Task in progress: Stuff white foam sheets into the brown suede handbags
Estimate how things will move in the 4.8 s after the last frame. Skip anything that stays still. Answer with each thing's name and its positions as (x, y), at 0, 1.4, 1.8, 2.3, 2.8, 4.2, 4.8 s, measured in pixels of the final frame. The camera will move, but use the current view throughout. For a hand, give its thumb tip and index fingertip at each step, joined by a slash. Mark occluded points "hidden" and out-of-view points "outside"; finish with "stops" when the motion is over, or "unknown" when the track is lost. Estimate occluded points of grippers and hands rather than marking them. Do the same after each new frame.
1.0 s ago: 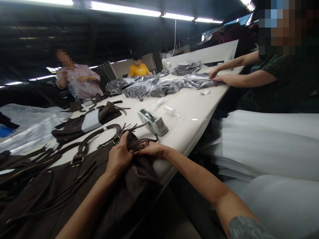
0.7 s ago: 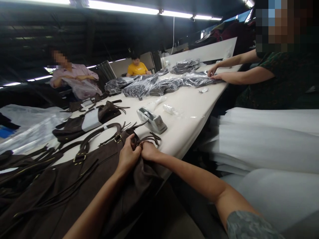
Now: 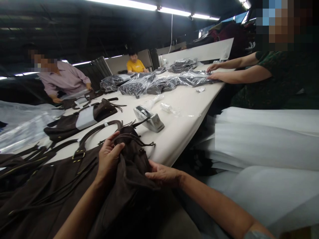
brown suede handbag: (75, 189) (80, 180) (81, 185) (73, 193) (78, 191) (85, 208) (71, 189)
left hand: (127, 143)/(120, 132) (133, 134)/(122, 130) (140, 133)/(132, 131) (149, 139)/(134, 131) (150, 140)/(134, 131) (149, 136)/(133, 128) (118, 182)/(122, 160)
right hand: (145, 177)/(136, 165) (141, 138)/(125, 149) (141, 132)/(127, 135) (146, 172)/(144, 174) (156, 176)/(159, 186) (149, 175)/(152, 171) (146, 150)/(152, 135)

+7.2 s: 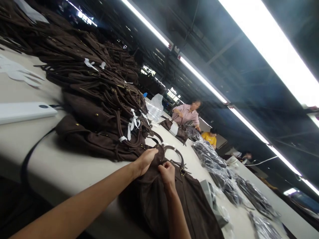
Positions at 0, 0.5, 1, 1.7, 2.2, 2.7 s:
brown suede handbag: (172, 199) (170, 192) (169, 197) (174, 203) (176, 201) (177, 205)
left hand: (158, 150)/(161, 151) (157, 154)/(157, 153) (151, 149)/(158, 155) (148, 151)/(155, 155) (144, 196)/(141, 181) (146, 180)/(141, 183)
right hand: (161, 167)/(164, 169) (153, 161)/(155, 163) (155, 158)/(156, 157) (150, 157)/(153, 154) (146, 158)/(151, 155) (143, 160)/(151, 156)

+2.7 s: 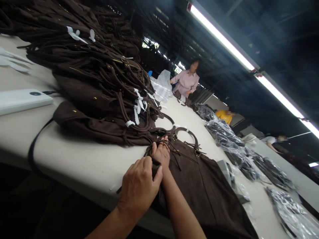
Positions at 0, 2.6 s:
brown suede handbag: (194, 189) (179, 178)
right hand: (155, 144)/(162, 138) (228, 229)/(221, 203)

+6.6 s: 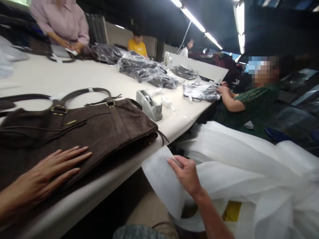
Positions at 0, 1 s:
brown suede handbag: (75, 141) (54, 153)
white foam sheet: (167, 186) (138, 160)
left hand: (75, 170)/(89, 155) (74, 177)/(96, 161)
right hand: (176, 167)/(176, 171) (136, 125)/(137, 130)

